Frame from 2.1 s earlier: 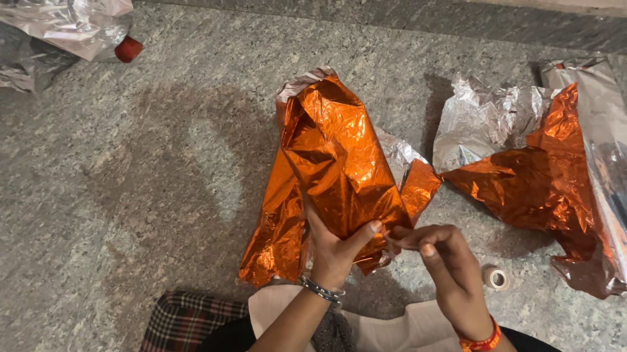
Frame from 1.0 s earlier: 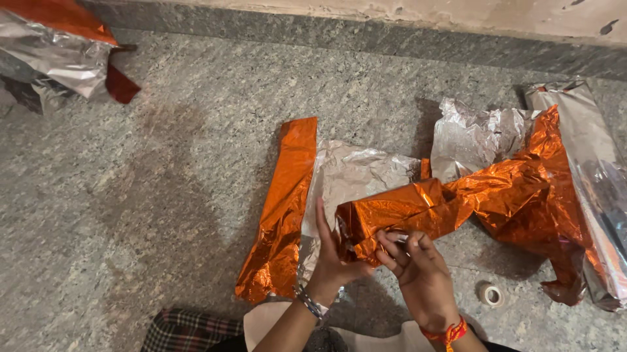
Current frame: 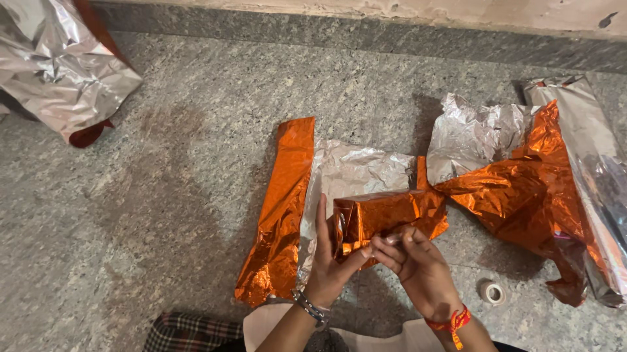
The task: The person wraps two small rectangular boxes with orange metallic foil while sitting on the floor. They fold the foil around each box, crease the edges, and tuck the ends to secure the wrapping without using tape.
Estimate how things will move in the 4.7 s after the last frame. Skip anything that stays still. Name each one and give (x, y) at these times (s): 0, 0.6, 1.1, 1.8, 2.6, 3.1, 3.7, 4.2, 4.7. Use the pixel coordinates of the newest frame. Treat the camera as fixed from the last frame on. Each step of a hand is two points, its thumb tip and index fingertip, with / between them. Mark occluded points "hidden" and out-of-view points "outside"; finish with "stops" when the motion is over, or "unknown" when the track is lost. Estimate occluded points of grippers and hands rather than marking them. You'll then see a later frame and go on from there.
small box wrapped in orange foil: (387, 219) (385, 217) (377, 213) (355, 218) (363, 222) (365, 222) (384, 218) (408, 234) (377, 222)
left hand: (368, 250)/(321, 194) (357, 241)/(310, 199) (357, 237)/(302, 196) (391, 283)/(394, 246) (395, 284)/(404, 259) (412, 290)/(440, 273) (384, 275)/(364, 215) (354, 267)/(297, 194) (314, 240)/(301, 202)
right hand: (409, 235)/(405, 238) (409, 234)/(402, 234) (444, 242)/(440, 241) (405, 300)/(404, 306) (413, 336)/(399, 304) (356, 313)/(352, 298) (466, 234)/(502, 196) (474, 225)/(476, 181) (430, 240)/(463, 186)

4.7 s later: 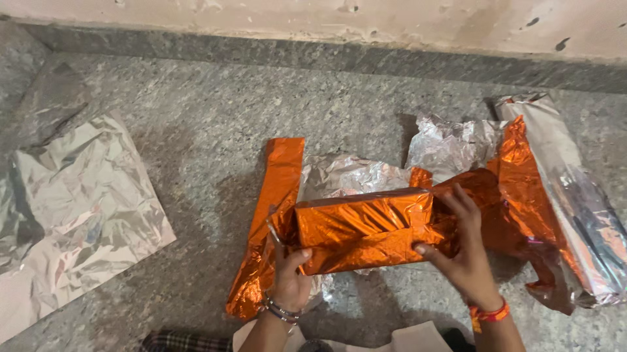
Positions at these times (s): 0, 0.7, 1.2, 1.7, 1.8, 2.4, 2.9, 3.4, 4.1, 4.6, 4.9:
small box wrapped in orange foil: (366, 233) (349, 202) (326, 211) (327, 211) (326, 210) (331, 213) (331, 212) (322, 212) (330, 211) (337, 212) (339, 213)
left hand: (307, 252)/(292, 215) (330, 254)/(311, 215) (355, 257)/(319, 219) (358, 266)/(312, 222) (357, 265)/(316, 224) (359, 270)/(313, 228) (359, 270)/(308, 228) (357, 266)/(307, 224) (360, 266)/(308, 224) (363, 268)/(314, 223) (360, 266)/(318, 223)
right hand: (417, 247)/(445, 195) (398, 240)/(405, 209) (379, 260)/(385, 248) (385, 253)/(388, 242) (380, 258)/(386, 247) (384, 255)/(390, 246) (386, 252)/(390, 243) (383, 256)/(385, 246) (382, 263)/(384, 252) (384, 267)/(388, 258) (396, 261)/(397, 256)

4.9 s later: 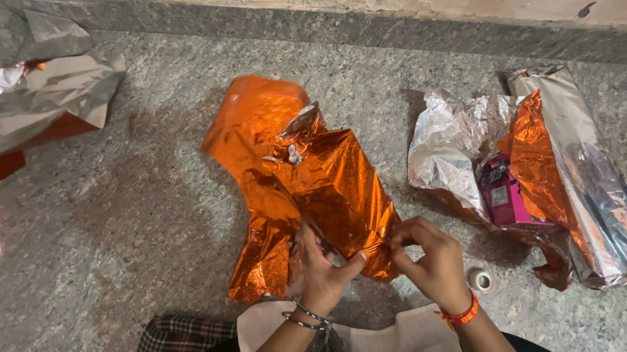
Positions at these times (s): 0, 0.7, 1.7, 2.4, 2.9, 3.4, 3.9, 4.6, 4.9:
small box wrapped in orange foil: (339, 198) (333, 204) (343, 199) (349, 203) (350, 198) (365, 213) (384, 195) (385, 210) (397, 194)
left hand: (361, 253)/(317, 209) (345, 249)/(317, 210) (363, 249)/(323, 211) (362, 244)/(322, 209) (368, 250)/(326, 210) (358, 259)/(347, 203) (343, 237)/(324, 203) (297, 214)/(293, 200) (293, 210)/(284, 199)
right hand: (398, 248)/(399, 243) (479, 204)/(463, 207) (360, 295)/(364, 298) (368, 305)/(367, 298) (371, 291)/(363, 274) (415, 232)/(412, 198) (396, 230)/(420, 190) (423, 220)/(403, 211) (435, 210)/(413, 198)

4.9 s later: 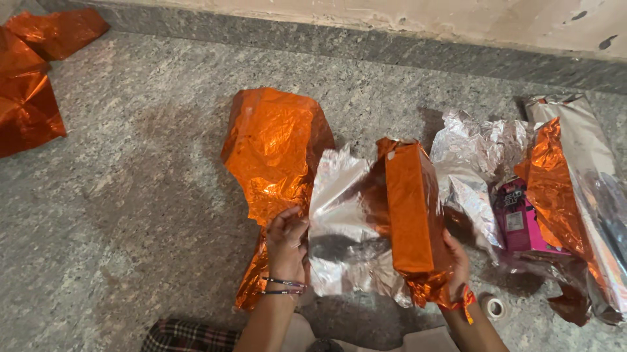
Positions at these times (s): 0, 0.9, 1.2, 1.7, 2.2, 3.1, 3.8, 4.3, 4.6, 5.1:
small box wrapped in orange foil: (411, 215) (417, 200) (425, 209) stops
long bundle of orange and silver foil: (277, 181) (277, 181) (293, 199) (311, 203) (311, 211) (302, 220) (332, 231) (325, 223) (329, 215) (383, 226)
left hand: (306, 223)/(297, 211) (250, 214)/(219, 208) (346, 234)/(336, 204) (329, 227)/(334, 201) (284, 217)/(264, 216) (313, 227)/(303, 214) (319, 229)/(285, 218) (335, 229)/(304, 209) (341, 227)/(311, 205) (359, 242)/(332, 210)
right hand: (447, 233)/(426, 220) (422, 218)/(425, 207) (411, 222)/(436, 198) (392, 232)/(388, 230) (400, 227)/(396, 227) (354, 216)/(339, 214) (428, 237)/(413, 215) (283, 264)/(281, 259) (372, 222)/(372, 195) (409, 237)/(394, 229)

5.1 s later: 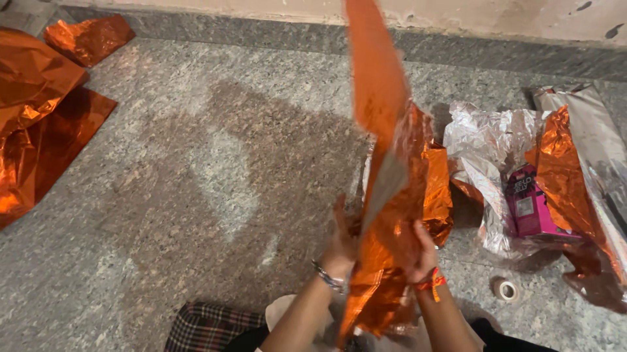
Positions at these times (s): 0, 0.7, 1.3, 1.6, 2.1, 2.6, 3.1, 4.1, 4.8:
long bundle of orange and silver foil: (392, 210) (424, 217) (377, 223) (366, 242) (391, 214) (398, 214) (414, 220) (424, 238) (407, 242)
left hand: (369, 227)/(343, 198) (354, 230)/(284, 179) (348, 209)/(320, 168) (314, 191)/(293, 161) (414, 257)/(356, 196) (393, 248)/(344, 189) (407, 271)/(388, 222) (413, 286)/(373, 200) (347, 207)/(338, 173)
right hand: (419, 224)/(404, 217) (429, 230)/(448, 210) (403, 257)/(430, 209) (401, 263)/(417, 218) (414, 248)/(416, 218) (415, 246)/(418, 217) (406, 256)/(432, 216) (473, 249)/(419, 226) (465, 252)/(424, 232)

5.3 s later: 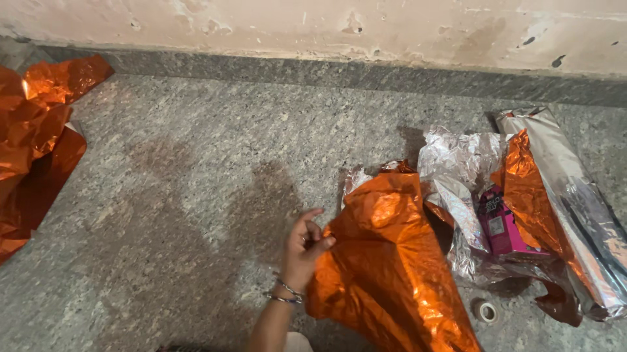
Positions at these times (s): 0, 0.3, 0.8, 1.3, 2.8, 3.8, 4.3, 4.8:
long bundle of orange and silver foil: (397, 259) (392, 253) (394, 247) (396, 251) (374, 256) (358, 244) (345, 240) (371, 245)
left hand: (335, 242)/(324, 213) (317, 233)/(293, 202) (387, 305)/(340, 225) (383, 307)/(339, 224) (364, 275)/(340, 233) (374, 272)/(309, 232) (370, 271)/(307, 235) (351, 259)/(282, 228)
right hand: (434, 270)/(400, 256) (429, 259)/(398, 249) (426, 261)/(418, 233) (417, 259)/(412, 240) (441, 257)/(428, 260) (420, 256)/(401, 248) (379, 275)/(370, 252) (416, 247)/(398, 231)

